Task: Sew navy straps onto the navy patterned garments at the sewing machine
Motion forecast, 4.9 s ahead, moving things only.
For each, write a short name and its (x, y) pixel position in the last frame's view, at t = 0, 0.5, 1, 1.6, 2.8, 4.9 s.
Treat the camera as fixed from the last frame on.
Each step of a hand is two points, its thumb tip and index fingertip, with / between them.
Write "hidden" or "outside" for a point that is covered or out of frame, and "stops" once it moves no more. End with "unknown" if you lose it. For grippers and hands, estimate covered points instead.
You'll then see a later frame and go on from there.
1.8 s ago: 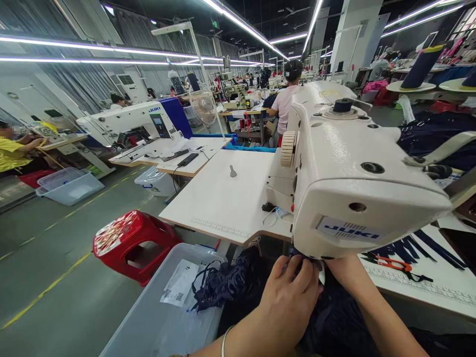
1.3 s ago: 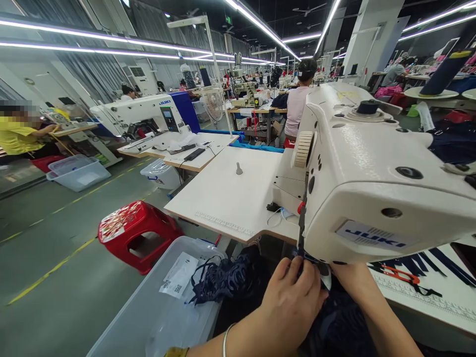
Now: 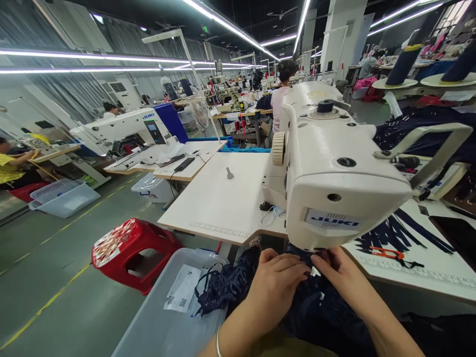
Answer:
navy patterned garment: (320, 305) (320, 306) (332, 321) (320, 315) (334, 303) (321, 313)
navy strap: hidden hidden (361, 279) (345, 267) hidden hidden
left hand: (305, 272)/(313, 271) (306, 272)/(314, 272) (316, 289)/(323, 292) (308, 283)/(306, 279) (319, 278)/(313, 258) outside/(309, 306)
right hand: (315, 252)/(312, 245) (313, 252)/(311, 243) (333, 284)/(325, 285) (315, 260)/(314, 261) (314, 240)/(308, 228) (311, 319)/(305, 327)

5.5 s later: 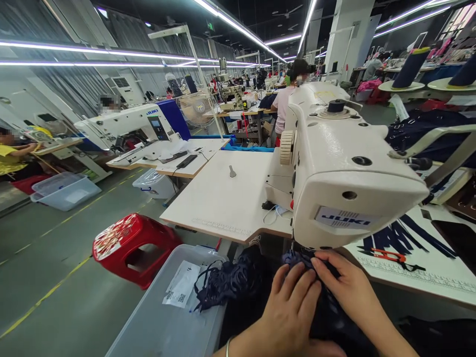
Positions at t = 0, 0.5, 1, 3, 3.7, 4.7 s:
navy patterned garment: (326, 305) (318, 298) (322, 297) (353, 298) (329, 305) (324, 304)
left hand: (340, 338)/(318, 283) (302, 300)/(309, 274) (326, 318)/(320, 267) (333, 309)/(322, 265) (298, 278)/(313, 267) (300, 276)/(311, 263)
right hand: (315, 260)/(312, 260) (313, 259)/(316, 270) (324, 260)/(323, 256) (397, 282)/(387, 273) (328, 259)/(328, 255) (320, 252)/(317, 260)

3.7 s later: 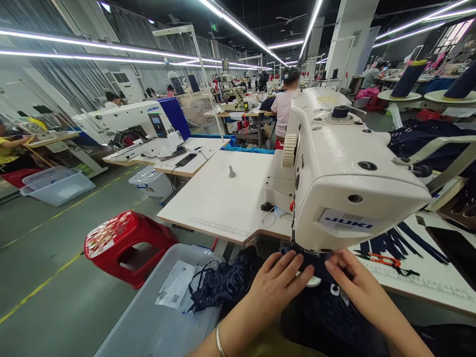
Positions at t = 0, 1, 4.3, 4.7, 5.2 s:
navy patterned garment: (327, 307) (323, 307) (313, 322) (321, 328) (324, 332)
left hand: (297, 280)/(312, 269) (298, 279)/(310, 265) (289, 273)/(287, 276) (310, 295)/(312, 301) (313, 295)/(315, 296)
right hand: (327, 262)/(326, 258) (319, 255)/(315, 263) (333, 300)/(326, 286) (326, 300)/(317, 284) (330, 303)/(320, 289)

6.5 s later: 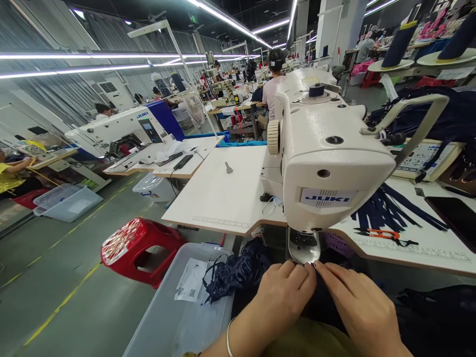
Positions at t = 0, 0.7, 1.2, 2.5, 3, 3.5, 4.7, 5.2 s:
navy strap: hidden hidden hidden (330, 280) (327, 280) (330, 283) (341, 289) (344, 279)
left hand: (310, 280)/(314, 269) (313, 279)/(314, 278) (311, 285)/(314, 286) (311, 291)/(311, 291) (315, 291)/(313, 289) (312, 292)/(312, 295) (317, 291)/(313, 296) (318, 289)/(319, 294)
right hand: (333, 278)/(317, 265) (328, 278)/(319, 271) (327, 283)/(318, 272) (317, 278)/(313, 277) (315, 279)/(308, 274) (315, 289)/(312, 284) (323, 284)/(321, 286) (322, 280)/(322, 282)

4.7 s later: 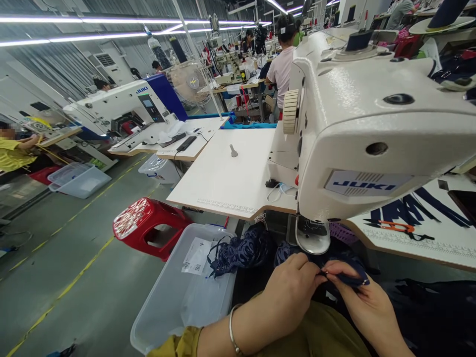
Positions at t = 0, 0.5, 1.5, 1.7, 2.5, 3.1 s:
navy patterned garment: (329, 288) (335, 290) (329, 267) (329, 266) (334, 268) (336, 269)
navy strap: (348, 279) (354, 270) (335, 231) (335, 230) hidden hidden
left hand: (323, 279)/(318, 282) (325, 278)/(325, 282) (305, 261)/(323, 254) (305, 262)/(323, 257) (309, 257)/(324, 246) (316, 249)/(318, 232)
right hand: (329, 272)/(326, 273) (330, 269)/(329, 271) (322, 234)/(320, 231) (321, 233)/(319, 231) (327, 220)/(323, 215) (324, 213)/(317, 205)

